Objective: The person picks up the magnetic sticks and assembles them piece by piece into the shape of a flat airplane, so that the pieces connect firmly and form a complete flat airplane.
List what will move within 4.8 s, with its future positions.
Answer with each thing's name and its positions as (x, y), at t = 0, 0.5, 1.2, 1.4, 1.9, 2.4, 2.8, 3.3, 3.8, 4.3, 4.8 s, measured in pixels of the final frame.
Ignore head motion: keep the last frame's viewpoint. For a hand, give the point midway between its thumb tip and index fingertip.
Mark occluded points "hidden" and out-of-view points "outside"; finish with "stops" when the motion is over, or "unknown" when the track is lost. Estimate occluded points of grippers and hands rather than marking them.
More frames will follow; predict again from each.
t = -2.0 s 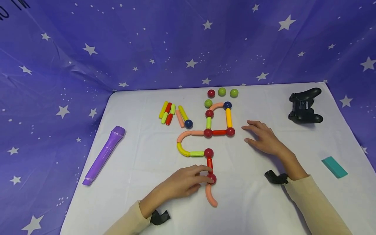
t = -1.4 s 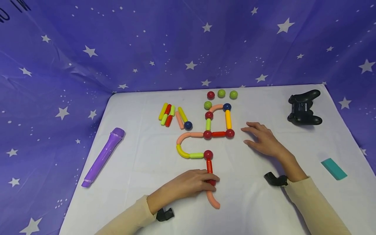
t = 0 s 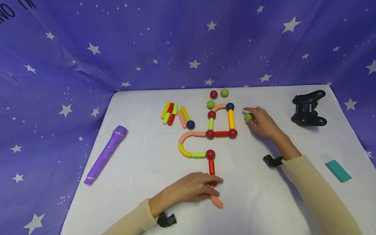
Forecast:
green magnetic ball: (248, 117) (238, 184) (231, 203) (231, 206) stops
long pink magnetic stick: (182, 119) (182, 119) (182, 119) (182, 119) (182, 119) (182, 119) (182, 119) (184, 121) (190, 122) (229, 182) (232, 186)
left hand: (215, 198) (216, 198) (216, 198) (216, 198) (215, 198) (206, 169) (185, 121) (186, 122) (194, 126) (233, 187) (235, 192)
right hand: (245, 116) (234, 188) (228, 210) (227, 213) (226, 214) (233, 192) (250, 162) (245, 154) (233, 137) stops

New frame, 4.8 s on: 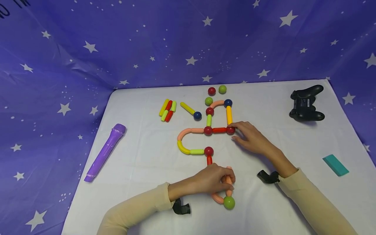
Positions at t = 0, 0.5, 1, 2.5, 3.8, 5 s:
green magnetic ball: (209, 101) (209, 101) (209, 101) (214, 101) (227, 160) (227, 160)
left hand: (232, 188) (233, 185) (232, 188) (216, 183) (197, 155) (197, 155)
right hand: (231, 133) (230, 133) (231, 133) (212, 105) (224, 167) (223, 165)

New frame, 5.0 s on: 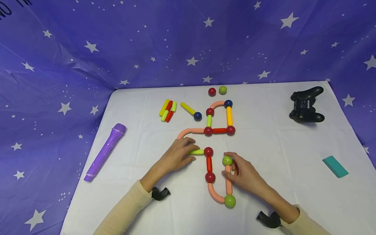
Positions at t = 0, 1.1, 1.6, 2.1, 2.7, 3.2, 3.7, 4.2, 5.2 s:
green magnetic ball: (230, 201) (231, 201) (233, 200) (234, 196) stops
green magnetic ball: (227, 161) (229, 161) (231, 159) (233, 156) stops
long pink magnetic stick: (229, 180) (230, 180) (232, 179) (233, 176) stops
short red magnetic stick: hidden hidden hidden hidden hidden hidden (171, 115) (184, 122) (222, 152)
left hand: (197, 155) (197, 154) (197, 154) (197, 154) (197, 154) (194, 145) (171, 115) (186, 121) (224, 154)
right hand: (223, 165) (225, 181) (227, 179) (228, 176) stops

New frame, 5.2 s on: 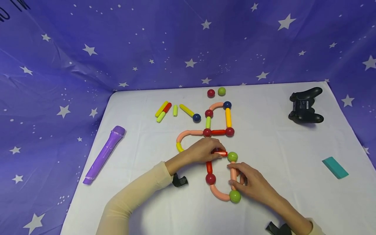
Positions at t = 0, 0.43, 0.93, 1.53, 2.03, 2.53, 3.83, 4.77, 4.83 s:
long yellow magnetic stick: (187, 110) (187, 110) (187, 110) (187, 110) (187, 110) (186, 110) (218, 120) (245, 143) (245, 143)
left hand: (223, 156) (223, 157) (223, 156) (220, 153) (188, 138) (189, 121) (220, 123) (252, 148) (251, 147)

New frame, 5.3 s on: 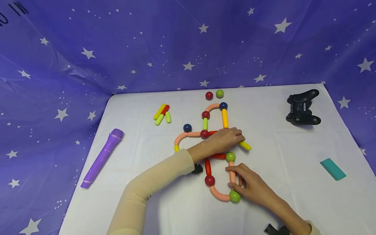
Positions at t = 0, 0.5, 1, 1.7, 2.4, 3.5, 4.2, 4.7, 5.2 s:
long yellow magnetic stick: (160, 112) (160, 112) (160, 112) (160, 112) (160, 112) (160, 110) (175, 113) (240, 147) (246, 149)
left hand: (241, 142) (240, 142) (228, 137) (185, 149) (180, 156) (154, 112) (172, 118) (233, 150) (240, 152)
right hand: (227, 179) (227, 179) (227, 179) (226, 179) (231, 141) (231, 135) (241, 144) (245, 141) (248, 139)

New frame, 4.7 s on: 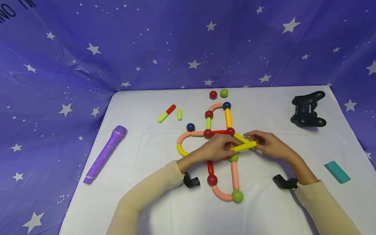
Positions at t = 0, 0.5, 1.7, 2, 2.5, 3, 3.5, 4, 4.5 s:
green magnetic ball: (224, 93) (224, 93) (224, 93) (224, 93) (224, 93) (224, 93) (224, 94) (227, 96) (238, 97)
left hand: (237, 149) (244, 152) (241, 155) (240, 156) (235, 159) (193, 160) (186, 159) stops
right hand: (249, 141) (252, 139) (248, 140) (248, 140) (249, 140) (244, 117) (225, 97) (227, 96) (239, 100)

